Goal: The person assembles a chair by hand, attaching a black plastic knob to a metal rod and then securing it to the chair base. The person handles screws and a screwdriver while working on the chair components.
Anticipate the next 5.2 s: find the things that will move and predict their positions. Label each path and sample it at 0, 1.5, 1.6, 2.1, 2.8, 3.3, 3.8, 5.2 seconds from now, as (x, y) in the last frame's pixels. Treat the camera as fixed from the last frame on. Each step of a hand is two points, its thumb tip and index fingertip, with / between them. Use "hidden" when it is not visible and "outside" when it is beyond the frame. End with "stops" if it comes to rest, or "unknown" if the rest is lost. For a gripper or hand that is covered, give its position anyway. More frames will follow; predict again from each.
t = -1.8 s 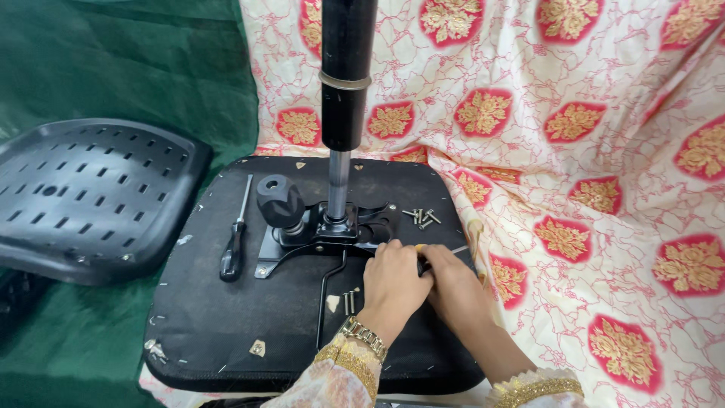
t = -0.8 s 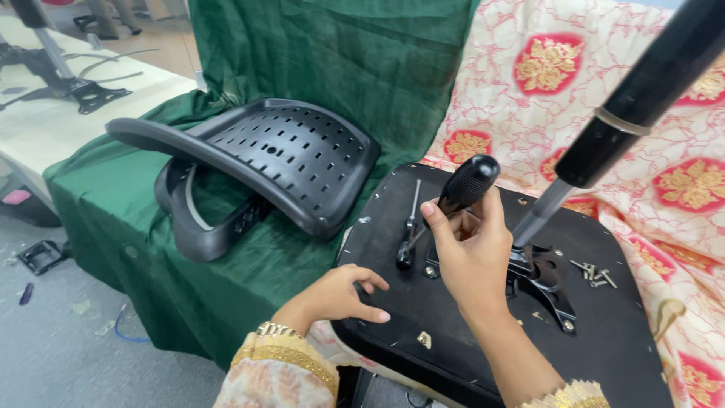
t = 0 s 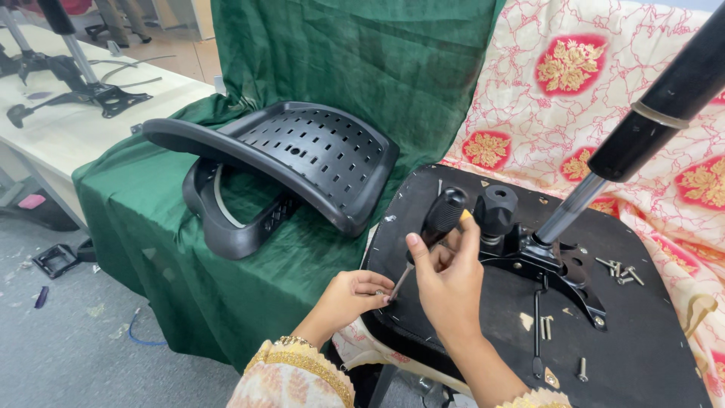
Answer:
large black-handled screwdriver: (433, 230) (415, 218) (421, 217) (404, 225) (393, 221) (401, 224) (404, 231) (394, 227)
left hand: (387, 300)/(392, 285) (389, 301)/(393, 289) (388, 302)/(392, 292) (386, 303)/(380, 293) (384, 301)/(383, 290) (389, 301)/(384, 292) (387, 300)/(393, 280) (417, 238)/(415, 209)
right hand: (415, 235)/(455, 209) (394, 224)/(429, 200) (398, 222)/(435, 199) (383, 236)/(392, 219) (378, 236)/(393, 193) (395, 218)/(405, 174) (401, 206)/(403, 180) (394, 207)/(395, 189)

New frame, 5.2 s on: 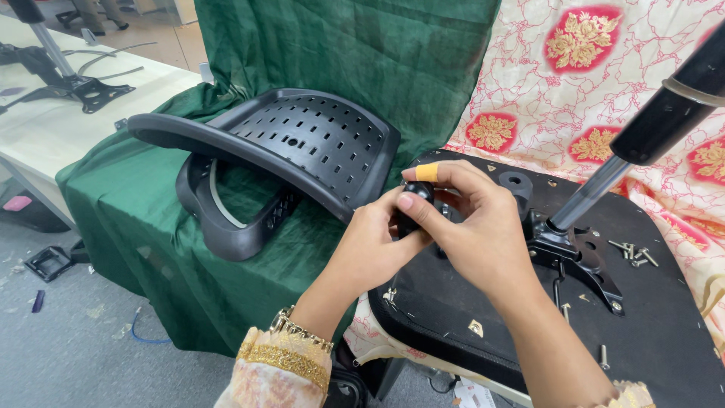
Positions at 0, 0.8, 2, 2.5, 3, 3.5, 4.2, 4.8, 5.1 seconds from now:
large black-handled screwdriver: (409, 220) (406, 223) (408, 223) (421, 222) (423, 228) (421, 222) (417, 229) stops
left hand: (435, 231)/(430, 198) (425, 231)/(410, 172) (420, 241)/(427, 189) (428, 245)/(430, 185) (433, 243)/(430, 186) (436, 239)/(427, 184) (435, 252)/(433, 195) (432, 250)/(433, 186) (434, 246)/(436, 190)
right hand: (410, 199)/(410, 179) (405, 197)/(405, 171) (413, 212)/(407, 184) (416, 215)/(416, 191) (424, 215)/(412, 199) (426, 212)/(412, 192) (417, 220)/(414, 200) stops

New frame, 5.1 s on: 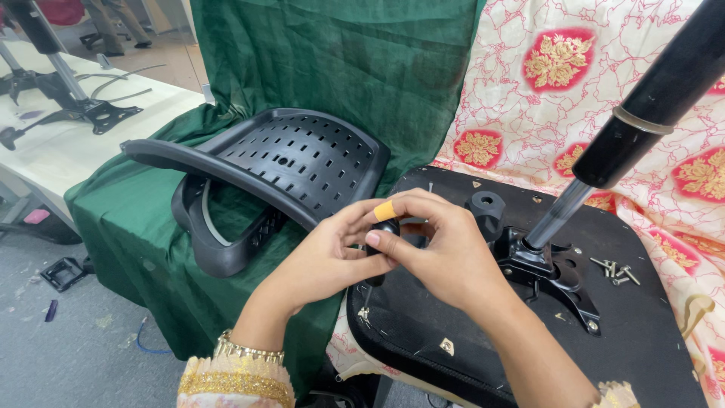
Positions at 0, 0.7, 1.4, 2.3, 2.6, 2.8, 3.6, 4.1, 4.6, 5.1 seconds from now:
left hand: (390, 266)/(396, 211) (397, 260)/(401, 203) (400, 267)/(416, 201) (380, 261)/(358, 164) (381, 268)/(387, 190) (385, 263)/(390, 192) (395, 261)/(404, 206) (392, 265)/(398, 211) (386, 267)/(399, 221) (384, 261)/(393, 212)
right hand: (374, 242)/(374, 222) (381, 240)/(372, 218) (389, 247)/(385, 218) (378, 243)/(366, 218) (369, 247)/(379, 220) (387, 247)/(374, 219) (385, 249)/(385, 222) (383, 248)/(380, 224) (378, 251)/(377, 217) (383, 245)/(381, 212)

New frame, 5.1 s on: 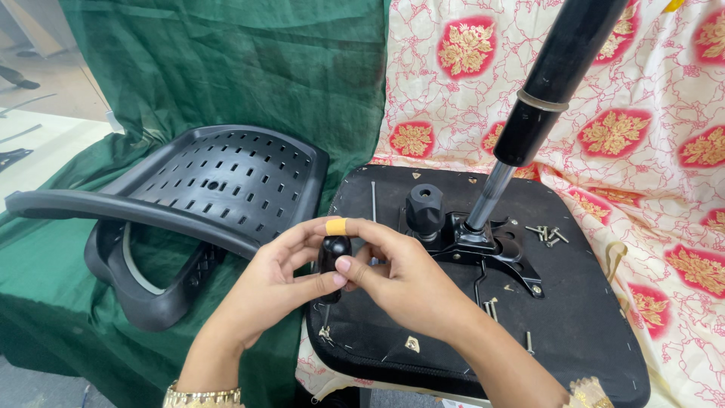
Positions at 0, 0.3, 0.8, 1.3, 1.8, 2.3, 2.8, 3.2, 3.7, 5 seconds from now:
large black-handled screwdriver: (332, 264) (332, 263) (321, 268) (332, 267) (326, 268) (327, 262) (317, 263) (318, 264) (323, 268) (325, 262)
left hand: (340, 281)/(341, 225) (343, 288)/(346, 230) (342, 281)/(349, 237) (340, 284)/(343, 222) (338, 276)/(340, 210) (351, 269)/(334, 200) (327, 263)/(306, 209) (328, 273)/(309, 212) (336, 288)/(329, 226) (323, 290)/(349, 230)
right hand: (334, 267)/(326, 231) (326, 279)/(330, 239) (336, 265)/(329, 230) (328, 271)/(321, 244) (309, 256)/(301, 240) (307, 246)/(309, 218) (304, 245)/(304, 221) (296, 259)/(304, 230) (312, 265)/(325, 239) (304, 268)/(324, 243)

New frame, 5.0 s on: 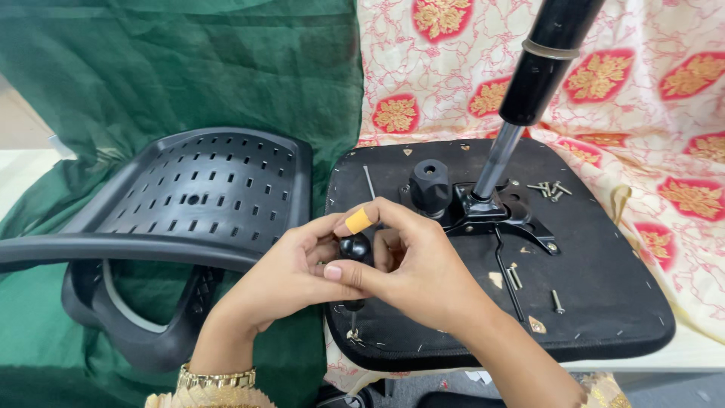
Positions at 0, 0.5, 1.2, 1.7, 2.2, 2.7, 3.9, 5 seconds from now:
large black-handled screwdriver: (355, 261) (365, 281) (364, 294) (350, 289) (342, 285) (346, 288) (345, 293) (352, 289)
left hand: (360, 290)/(371, 223) (360, 319)/(396, 246) (360, 316)/(402, 254) (351, 316)/(384, 248) (352, 306)/(388, 243) (338, 305)/(395, 241) (336, 322)/(382, 245) (342, 321)/(386, 254)
right hand: (335, 271)/(349, 241) (339, 291)/(371, 257) (352, 304)/(370, 257) (337, 299)/(358, 251) (333, 289)/(345, 240) (342, 287)/(350, 242) (339, 305)/(348, 254) (340, 298)/(360, 254)

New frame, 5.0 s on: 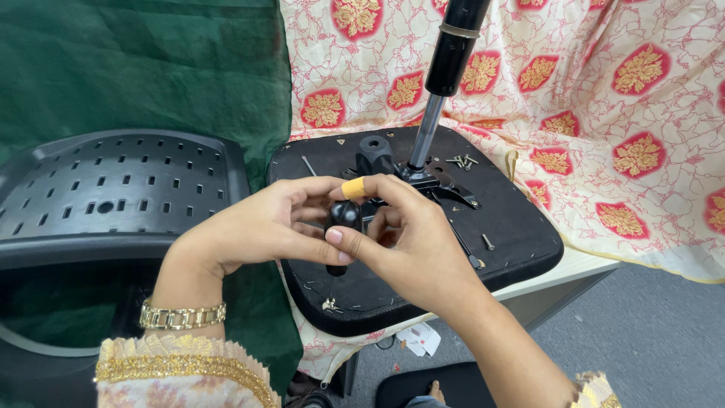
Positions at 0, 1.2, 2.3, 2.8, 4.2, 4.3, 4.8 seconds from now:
left hand: (338, 259)/(363, 201) (347, 237)/(357, 187) (347, 237)/(357, 186) (343, 251)/(350, 183) (355, 242)/(359, 189) (354, 248)/(361, 190) (340, 237)/(346, 182)
right hand: (335, 238)/(343, 200) (334, 214)/(342, 182) (335, 215)/(327, 186) (323, 227)/(321, 200) (336, 211)/(333, 189) (331, 213)/(343, 190) (341, 205)/(331, 167)

